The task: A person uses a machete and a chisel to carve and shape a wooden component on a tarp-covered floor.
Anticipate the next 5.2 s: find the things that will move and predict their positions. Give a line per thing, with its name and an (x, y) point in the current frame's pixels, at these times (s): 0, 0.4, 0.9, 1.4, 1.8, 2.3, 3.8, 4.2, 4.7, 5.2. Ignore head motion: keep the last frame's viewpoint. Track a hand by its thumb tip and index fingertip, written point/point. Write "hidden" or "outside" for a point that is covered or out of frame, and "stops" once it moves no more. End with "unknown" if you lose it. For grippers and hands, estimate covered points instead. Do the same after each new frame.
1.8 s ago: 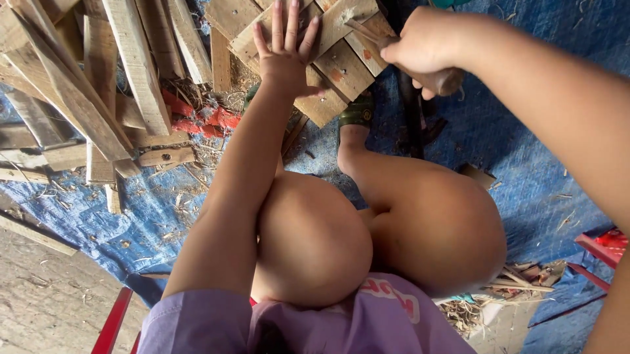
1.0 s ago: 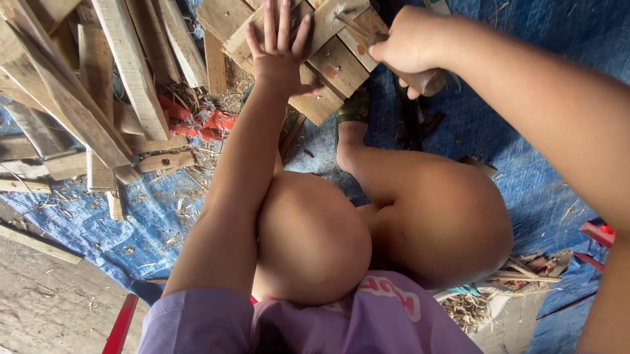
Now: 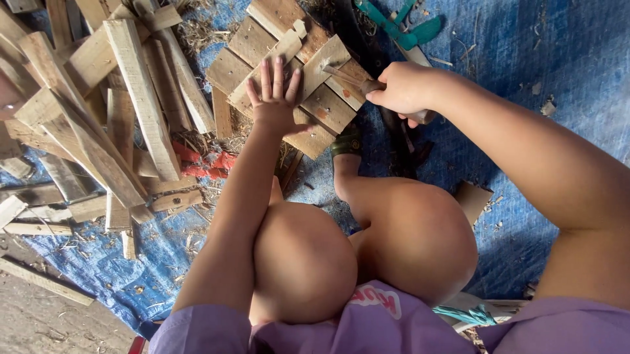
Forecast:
wood-handled chisel: (376, 90) (378, 87) (367, 93) (367, 92) (369, 92) (368, 91) (356, 106) (360, 96) (353, 104) (360, 112)
right hand: (369, 94)/(381, 82) (365, 86)/(380, 78) (363, 100)/(390, 111) (353, 89)/(376, 105) (386, 97)/(388, 91) (354, 81)/(369, 94) (345, 110)/(373, 121) (347, 83)/(360, 101) (341, 105)/(367, 111) (358, 106)/(364, 124)

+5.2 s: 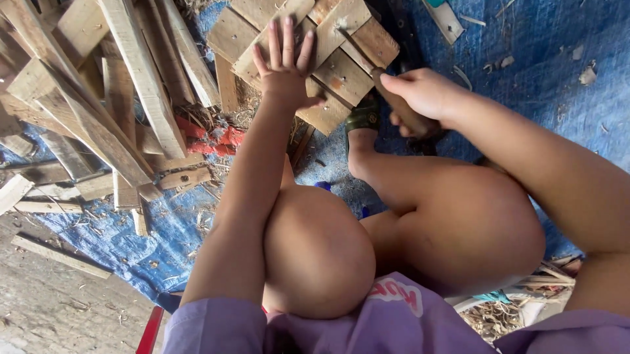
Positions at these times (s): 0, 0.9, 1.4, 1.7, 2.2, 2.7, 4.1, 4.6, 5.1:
wood-handled chisel: (384, 83) (406, 53) (401, 44) (394, 31) (391, 36) (401, 42) (419, 75) (415, 92) (427, 98)
flat rectangular wooden slat: (320, 42) (320, 42) (320, 42) (320, 42) (315, 41) (320, 39) outside (317, 44) (316, 68)
left hand: (326, 101)/(312, 30) (329, 101)/(309, 33) (329, 103)/(311, 32) (330, 102)/(313, 32) (337, 107)/(323, 35) (334, 83)/(322, 37) (284, 12)/(284, 31) (297, 65)/(296, 61) (316, 100)/(318, 51)
right hand: (382, 76)/(387, 96) (408, 66)/(436, 56) (406, 58)/(424, 66) (438, 57)/(417, 47) (420, 53)/(415, 24) (402, 56)/(426, 52) (419, 94)/(411, 96) (416, 107)/(407, 112) (427, 115)/(438, 103)

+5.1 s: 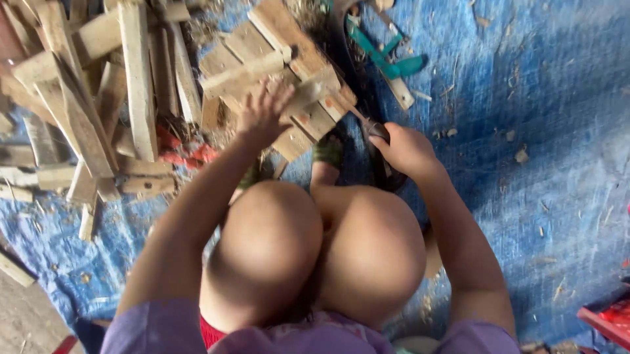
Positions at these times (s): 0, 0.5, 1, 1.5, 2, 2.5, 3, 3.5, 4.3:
wood-handled chisel: (372, 128) (360, 102) (359, 90) (357, 90) (357, 92) (340, 98) (355, 98) (345, 114) (340, 116)
left hand: (289, 130)/(294, 86) (278, 112)/(290, 83) (280, 118)/(291, 84) (282, 118)/(293, 85) (285, 118)/(294, 87) stops
right hand: (370, 139)/(382, 136) (365, 115)/(380, 105) (374, 97)/(372, 75) (371, 102)/(360, 79) (381, 100)/(354, 77) (337, 103)/(352, 101) (378, 105)/(361, 85) (330, 104)/(336, 120) (327, 108)/(332, 126)

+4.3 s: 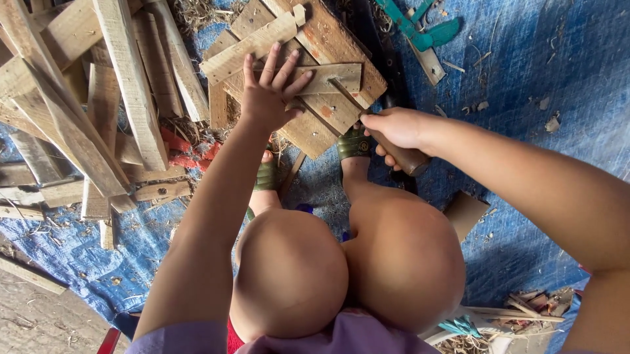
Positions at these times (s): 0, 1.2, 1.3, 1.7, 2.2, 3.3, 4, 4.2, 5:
wood-handled chisel: (376, 125) (388, 115) (395, 109) (384, 96) (388, 120) (412, 104) (409, 109) (404, 109) (390, 117)
flat rectangular wooden slat: (308, 80) (308, 80) (308, 80) (308, 80) (308, 80) (322, 22) (339, 80) (339, 80) (331, 68)
left hand: (305, 114)/(312, 72) (308, 111)/(315, 66) (306, 111)/(312, 73) (308, 112)/(313, 69) (306, 113)/(313, 70) (303, 40)/(303, 33) (316, 83)/(312, 68) (295, 80)/(296, 71) (329, 121)/(310, 103)
right hand: (361, 117)/(365, 134) (385, 126)/(394, 121) (395, 123)/(407, 121) (385, 105)/(393, 82) (383, 128)/(384, 123) (411, 107)/(396, 105) (404, 114)/(393, 114) (399, 116)/(389, 114) (387, 125)/(379, 121)

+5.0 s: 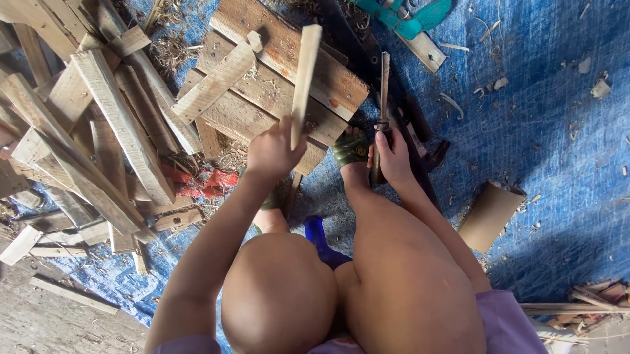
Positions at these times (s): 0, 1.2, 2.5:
wood-handled chisel: (382, 122) (365, 131) (374, 125)
flat rectangular wooden slat: (303, 87) (287, 101) (294, 68)
left hand: (311, 140)/(290, 124) (266, 85)/(298, 61) (266, 98)/(258, 104)
right hand: (378, 132)/(373, 128) (362, 145)/(361, 140) (368, 141)/(368, 145)

